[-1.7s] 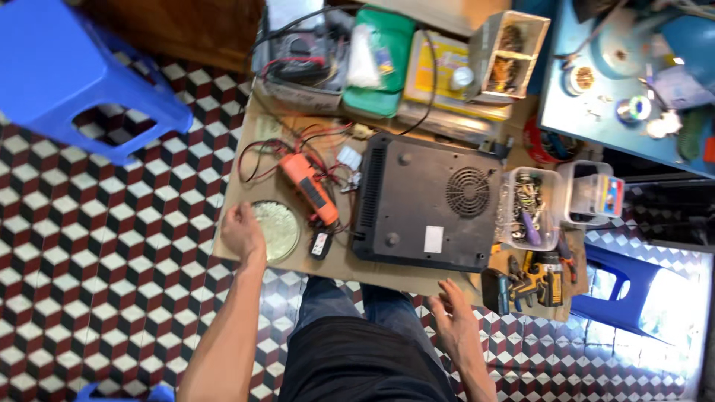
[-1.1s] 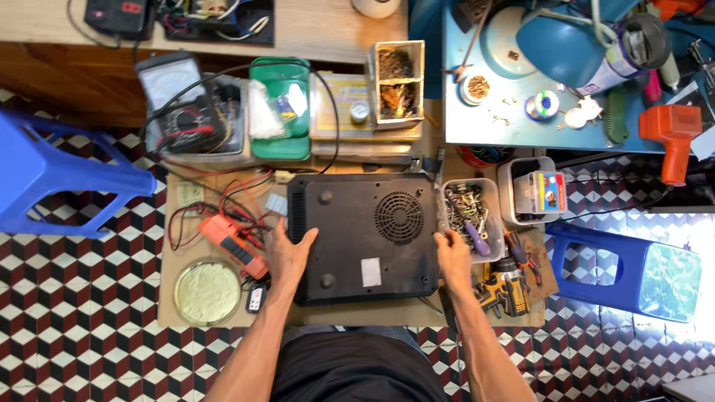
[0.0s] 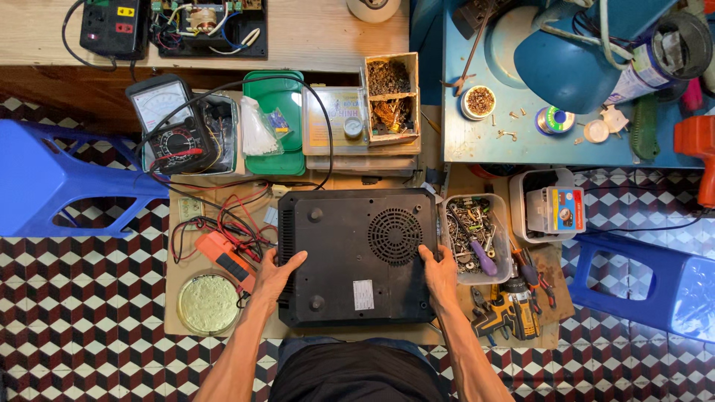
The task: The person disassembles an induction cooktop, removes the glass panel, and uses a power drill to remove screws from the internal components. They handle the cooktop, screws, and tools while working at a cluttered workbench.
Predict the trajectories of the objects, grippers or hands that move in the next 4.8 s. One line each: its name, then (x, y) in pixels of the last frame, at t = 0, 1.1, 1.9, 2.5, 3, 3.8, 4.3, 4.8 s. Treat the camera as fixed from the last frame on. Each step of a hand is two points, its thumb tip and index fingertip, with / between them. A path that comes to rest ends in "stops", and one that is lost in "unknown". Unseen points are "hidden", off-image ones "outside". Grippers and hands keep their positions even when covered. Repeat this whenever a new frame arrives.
black induction cooktop body: (357, 256) (370, 239) (364, 338) (362, 272) (364, 265) (372, 243) stops
black glass cooktop panel: hidden (370, 217) (366, 288) (369, 254) (370, 250) (423, 256) (406, 245) (403, 173)
left hand: (304, 255)/(285, 251) (229, 222)/(258, 213) (278, 285)/(287, 271) (303, 256)/(293, 240) (301, 253)/(284, 234) (350, 294)/(327, 271) (291, 257)/(287, 236) (276, 168)/(292, 177)
right hand: (422, 247)/(434, 245) (492, 215)/(465, 217) (439, 279)/(430, 275) (424, 248)/(430, 247) (427, 249)/(429, 242) (488, 224)/(483, 225) (478, 229)/(473, 220) (483, 165)/(481, 173)

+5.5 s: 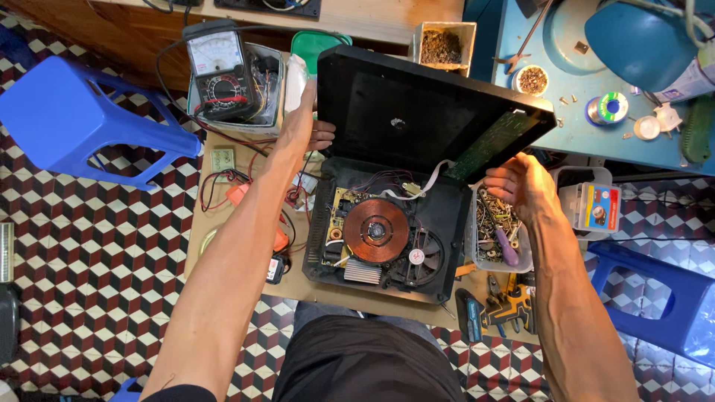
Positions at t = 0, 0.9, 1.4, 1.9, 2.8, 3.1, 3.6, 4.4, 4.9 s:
small metal screws: hidden hidden (238, 253) (236, 255) (230, 252) (233, 250) (234, 249) (424, 303) (536, 362)
left hand: (307, 86)/(318, 105) (222, 285)/(221, 283) (247, 246)/(242, 245) (242, 250)/(239, 252) (233, 248)/(234, 246) (239, 246)/(236, 243) (237, 247)/(237, 245) (414, 309)/(423, 291) (514, 341)/(510, 330)
right hand: (519, 153)/(499, 163) (388, 280)/(388, 269) (363, 307)/(370, 295) (350, 311)/(361, 298) (338, 309)/(349, 297) (337, 313)/(348, 299) (332, 303)/(335, 293) (435, 320)/(429, 304) (568, 394)/(561, 377)

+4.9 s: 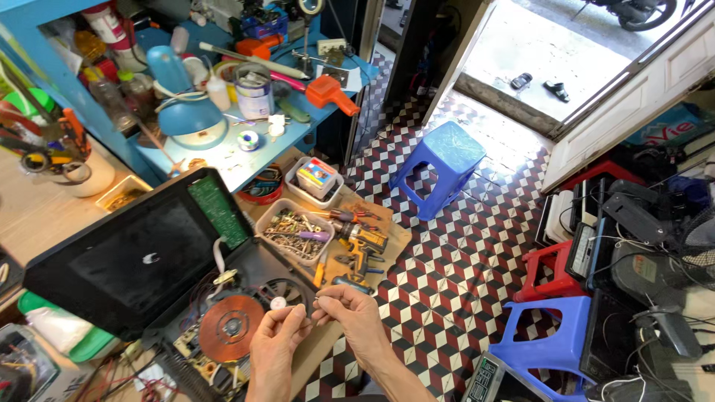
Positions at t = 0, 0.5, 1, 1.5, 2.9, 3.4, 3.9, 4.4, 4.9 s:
yellow and black cordless drill: (360, 246) (360, 246) (360, 246) (360, 246) (357, 254) (392, 245) (432, 275) stops
small metal screws: (312, 306) (361, 294) (372, 300) (396, 308) hidden hidden (324, 262) (328, 252) (335, 246)
left hand: (296, 311)/(298, 308) (351, 298)/(358, 298) (358, 306)/(362, 303) (383, 312)/(389, 314) (302, 379)/(305, 369) (296, 339)/(303, 334) (312, 267)/(317, 262) (320, 261)/(324, 250) (331, 250)/(333, 245)
right hand: (325, 300)/(319, 297) (375, 293)/(368, 292) (389, 299)/(381, 295) (406, 313)/(398, 303) (348, 264)/(352, 267) (387, 266)/(389, 261) (417, 302)/(418, 294) stops

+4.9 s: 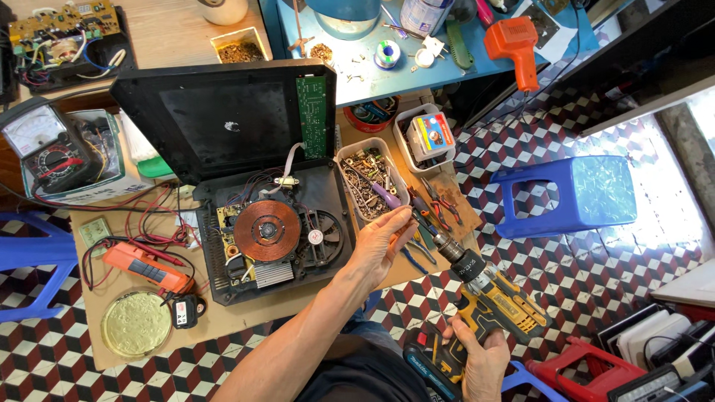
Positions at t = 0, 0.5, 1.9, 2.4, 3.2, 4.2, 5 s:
yellow and black cordless drill: (492, 306) (492, 310) (482, 335) (307, 341) (288, 296) (282, 260) (289, 244)
small metal screws: (411, 212) (413, 211) hidden (245, 263) (242, 246) (267, 221) hidden
left hand: (404, 214)/(409, 210) (397, 210)/(409, 212) (331, 273)/(341, 273) (230, 259)/(248, 263) (230, 236)/(246, 247) (263, 229)/(266, 227) (275, 224)/(266, 216)
right hand: (458, 321)/(463, 313) (459, 325)/(465, 317) (468, 344)/(481, 306) (325, 349)/(334, 324) (309, 319)/(320, 300) (297, 291)/(301, 282) (301, 278)/(305, 271)

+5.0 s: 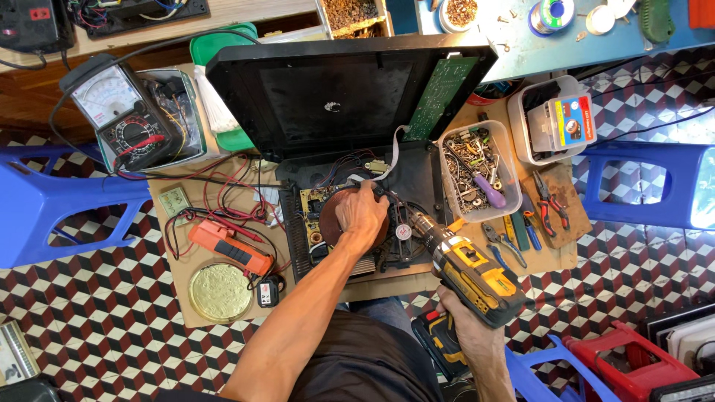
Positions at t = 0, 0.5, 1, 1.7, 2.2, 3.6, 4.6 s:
yellow and black cordless drill: (471, 279) (468, 271) (457, 261) (447, 252) (441, 245) (430, 201) (426, 202)
right hand: (442, 288)/(443, 277) (440, 285)/(440, 273) (432, 277)/(432, 267) (422, 267)/(425, 261) (417, 263)/(419, 256) (414, 228)/(420, 213) (411, 227)/(419, 207)

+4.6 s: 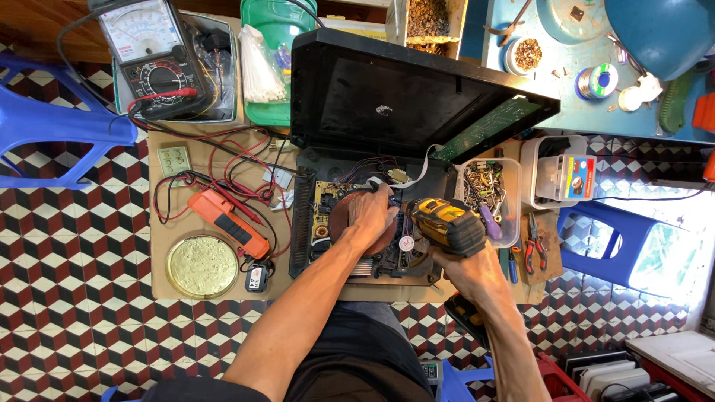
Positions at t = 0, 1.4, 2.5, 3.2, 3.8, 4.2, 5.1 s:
yellow and black cordless drill: (449, 230) (440, 225) (459, 306) (431, 363) (427, 381) (411, 379) (403, 387)
small metal screws: hidden hidden (361, 230) (344, 270) (347, 284) (349, 289) (372, 282)
left hand: (395, 209)/(386, 191) (390, 211)/(383, 191) (337, 227)/(347, 223) (332, 263)/(341, 265) (345, 277)/(352, 277) (350, 280)/(351, 283) (368, 278)/(377, 280)
right hand: (431, 251)/(438, 232) (426, 243)/(436, 226) (431, 325)/(433, 309) (404, 378)/(405, 368) (402, 394)/(403, 382) outside/(404, 379) (394, 395)/(407, 368)

